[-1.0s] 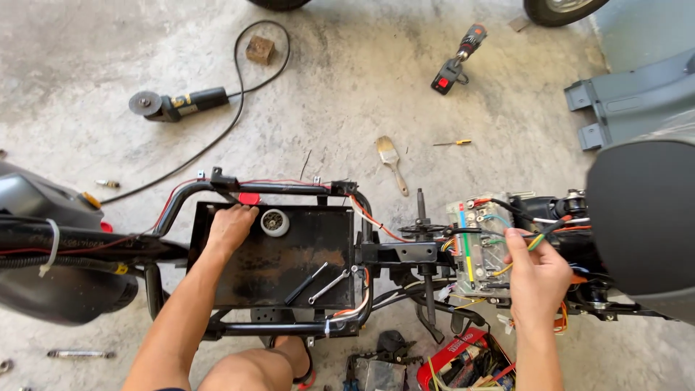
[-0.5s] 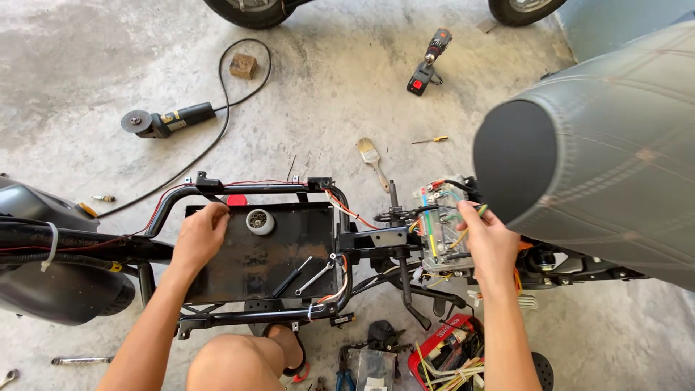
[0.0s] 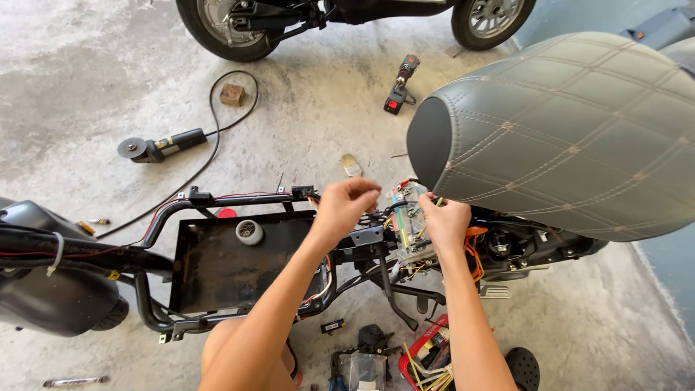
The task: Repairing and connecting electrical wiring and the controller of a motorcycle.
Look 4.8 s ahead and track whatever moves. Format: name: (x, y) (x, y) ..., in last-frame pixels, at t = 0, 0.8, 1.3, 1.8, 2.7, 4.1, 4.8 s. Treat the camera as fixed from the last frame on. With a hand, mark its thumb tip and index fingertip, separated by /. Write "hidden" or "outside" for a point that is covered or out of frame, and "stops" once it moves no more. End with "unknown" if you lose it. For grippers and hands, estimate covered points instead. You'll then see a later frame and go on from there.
bundle of black, yellow and green wires: (432, 203) (425, 215) (424, 217) (421, 219) hidden hidden hidden
left hand: (375, 193)/(379, 189) (388, 193)/(390, 192) (394, 195)/(395, 191) (399, 194)/(396, 191) (398, 196)/(394, 192) (403, 199)/(404, 193) (394, 199)/(401, 192)
right hand: (427, 194)/(429, 200) (419, 199)/(424, 196) (417, 200)/(423, 199) (417, 198)/(435, 185) (417, 200)/(435, 189) (419, 203)/(437, 190) (421, 201)/(447, 185)

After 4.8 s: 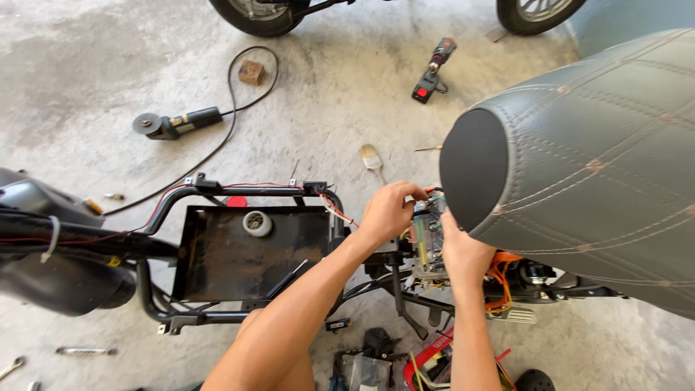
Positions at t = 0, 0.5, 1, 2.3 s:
black-handled nut driver: (286, 279) (285, 278) (282, 277) (398, 208)
left hand: (415, 201)/(423, 193) (289, 287)/(280, 275) (278, 278)/(278, 272) (394, 202)/(389, 196)
right hand: (447, 208)/(479, 192) (449, 208)/(464, 204) (457, 207)/(465, 205) (450, 210)/(455, 212)

